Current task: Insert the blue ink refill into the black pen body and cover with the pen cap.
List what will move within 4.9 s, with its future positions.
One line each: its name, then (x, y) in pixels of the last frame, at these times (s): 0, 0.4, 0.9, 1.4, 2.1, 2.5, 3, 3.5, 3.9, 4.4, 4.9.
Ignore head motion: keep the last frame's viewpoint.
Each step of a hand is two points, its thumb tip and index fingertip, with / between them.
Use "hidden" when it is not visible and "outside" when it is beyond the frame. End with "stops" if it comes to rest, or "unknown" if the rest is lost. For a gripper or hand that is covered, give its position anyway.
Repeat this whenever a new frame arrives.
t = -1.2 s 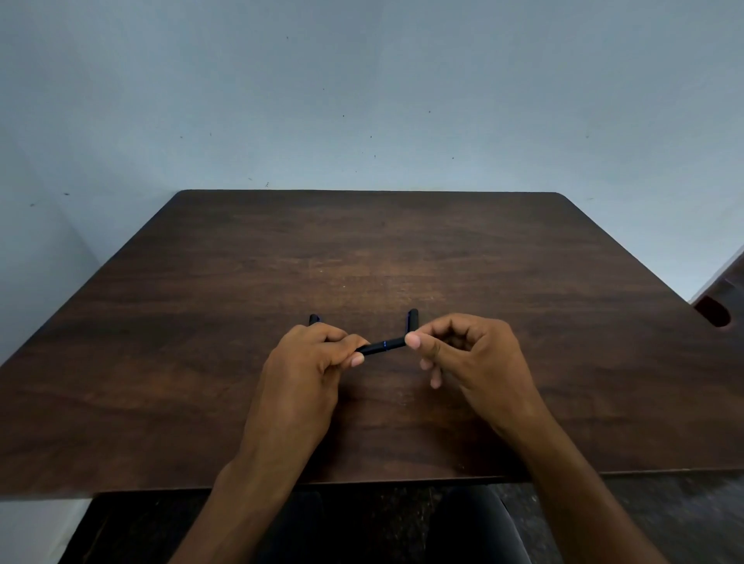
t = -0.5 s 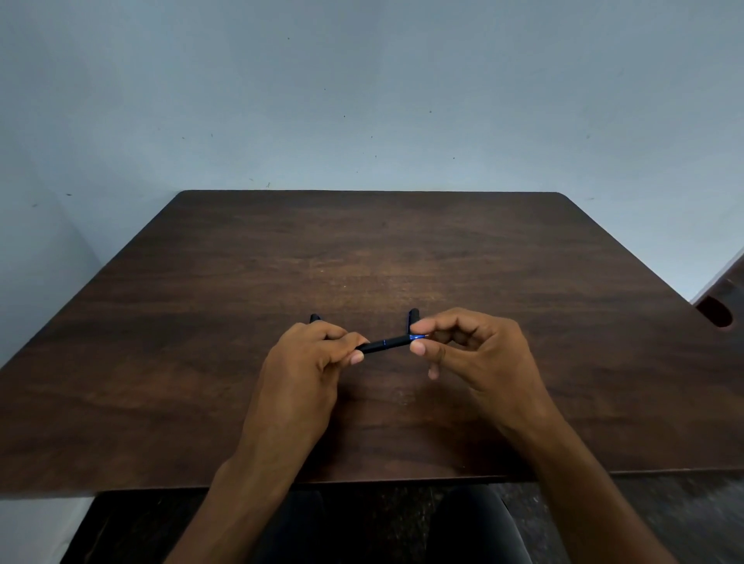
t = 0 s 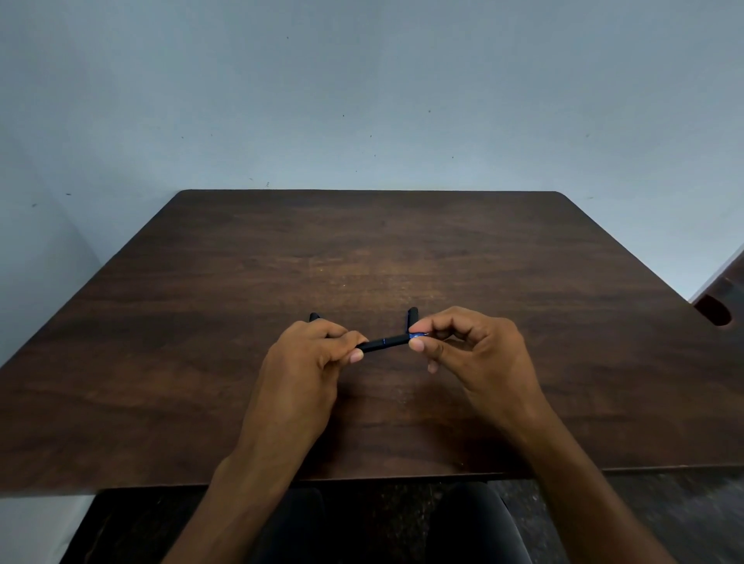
black pen body with blue tip: (364, 347) (363, 349) (334, 354) (326, 355) (338, 353) (342, 349) (340, 348) (339, 339) (339, 353) (337, 367) (335, 369)
black pen cap with blue clip: (413, 317) (413, 317) (412, 324) (405, 310) (404, 322) (386, 327) (377, 326) (361, 305) (341, 304) (336, 325) (333, 328)
black capped pen: (314, 316) (314, 316) (314, 316) (314, 316) (314, 316) (314, 316) (314, 316) (314, 316) (314, 316) (302, 364) (312, 366)
left hand: (355, 349)/(369, 337) (356, 354)/(365, 337) (326, 363)/(333, 343) (318, 364)/(324, 344) (329, 361)/(337, 340) (338, 358)/(344, 340) (330, 355)/(335, 338) (334, 346)/(333, 336) (325, 341)/(322, 335) (315, 332)/(308, 332) (318, 333)/(313, 337)
right hand: (414, 342)/(415, 333) (412, 344)/(412, 337) (405, 313)/(426, 321) (394, 315)/(408, 296) (400, 323)/(395, 312) (393, 316)/(381, 318) (384, 314)/(369, 323) (354, 315)/(356, 311) (335, 313)/(344, 317) (319, 329)/(342, 333) (322, 327)/(342, 332)

